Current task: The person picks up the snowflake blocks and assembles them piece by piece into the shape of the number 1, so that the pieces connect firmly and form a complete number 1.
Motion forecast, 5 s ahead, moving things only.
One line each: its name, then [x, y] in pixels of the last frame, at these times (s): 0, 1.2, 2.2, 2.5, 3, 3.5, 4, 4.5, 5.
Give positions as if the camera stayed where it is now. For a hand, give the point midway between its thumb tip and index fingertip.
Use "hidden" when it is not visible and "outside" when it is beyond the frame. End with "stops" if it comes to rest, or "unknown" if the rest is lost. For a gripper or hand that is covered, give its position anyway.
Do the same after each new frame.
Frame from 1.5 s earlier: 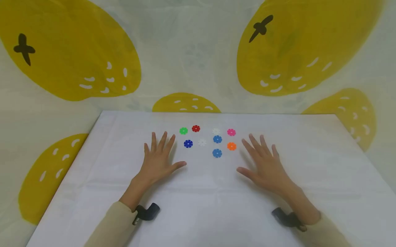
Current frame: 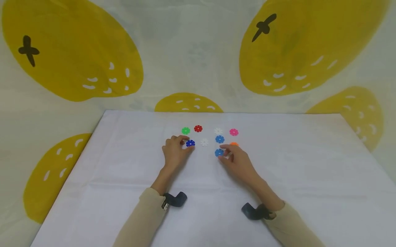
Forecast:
dark blue snowflake block: [191, 143] [191, 146] [193, 147] [194, 147] [194, 147] [200, 157] [203, 165] stops
light blue snowflake block: [219, 152] [219, 153] [219, 154] [219, 154] [221, 154] [219, 156] [215, 160] [214, 164] [212, 165]
left hand: [194, 143] [196, 145] [198, 147] [198, 147] [196, 146] [200, 157] [204, 165] stops
right hand: [224, 153] [224, 154] [223, 154] [223, 154] [224, 153] [224, 155] [221, 159] [218, 163] [216, 164]

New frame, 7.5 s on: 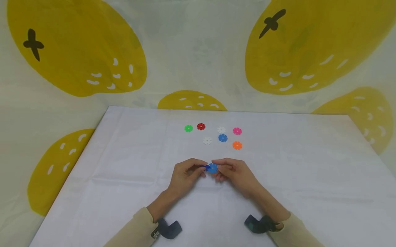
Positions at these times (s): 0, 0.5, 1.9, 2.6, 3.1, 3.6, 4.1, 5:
orange snowflake block: [237, 145] [237, 145] [237, 145] [237, 145] [237, 145] [237, 145] [238, 147] [232, 154]
right hand: [218, 167] [218, 167] [232, 154] [247, 143] [244, 143] [243, 144] [244, 145] [239, 153]

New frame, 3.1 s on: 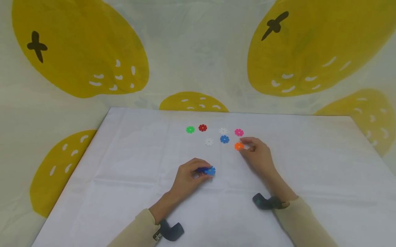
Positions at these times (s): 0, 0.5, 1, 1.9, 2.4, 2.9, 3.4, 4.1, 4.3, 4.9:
orange snowflake block: [239, 146] [239, 147] [240, 148] [234, 156] [227, 163] [224, 165] [222, 167] [220, 168] [219, 169] [217, 171]
right hand: [246, 145] [245, 146] [246, 147] [241, 154] [233, 161] [229, 163] [227, 166] [225, 168] [224, 170] [222, 172]

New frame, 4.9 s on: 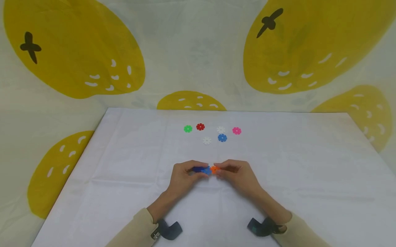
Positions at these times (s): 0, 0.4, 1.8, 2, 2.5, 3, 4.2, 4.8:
right hand: [220, 171] [218, 174] [219, 168] [219, 169] [223, 163] [231, 146] [228, 137] [227, 138]

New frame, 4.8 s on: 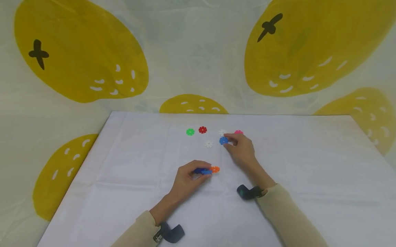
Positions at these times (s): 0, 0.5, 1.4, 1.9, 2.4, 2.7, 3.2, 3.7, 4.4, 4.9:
light blue snowflake block: [224, 141] [225, 142] [228, 150] [229, 160] [228, 164] [226, 168] [225, 169] [224, 169] stops
right hand: [229, 140] [230, 140] [233, 148] [235, 158] [234, 162] [232, 166] [230, 167] [229, 168] [228, 169] [227, 172]

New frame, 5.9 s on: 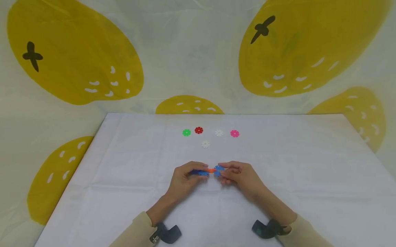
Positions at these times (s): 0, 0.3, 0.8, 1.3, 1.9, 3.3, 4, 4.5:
light blue snowflake block: [203, 174] [203, 173] [200, 176] [197, 176] stops
orange snowflake block: [211, 171] [211, 170] [208, 174] [205, 174] stops
light blue snowflake block: [219, 171] [219, 170] [216, 174] [212, 174] stops
right hand: [224, 170] [225, 169] [221, 172] [219, 172] [219, 176] [234, 151] [243, 132] [241, 132]

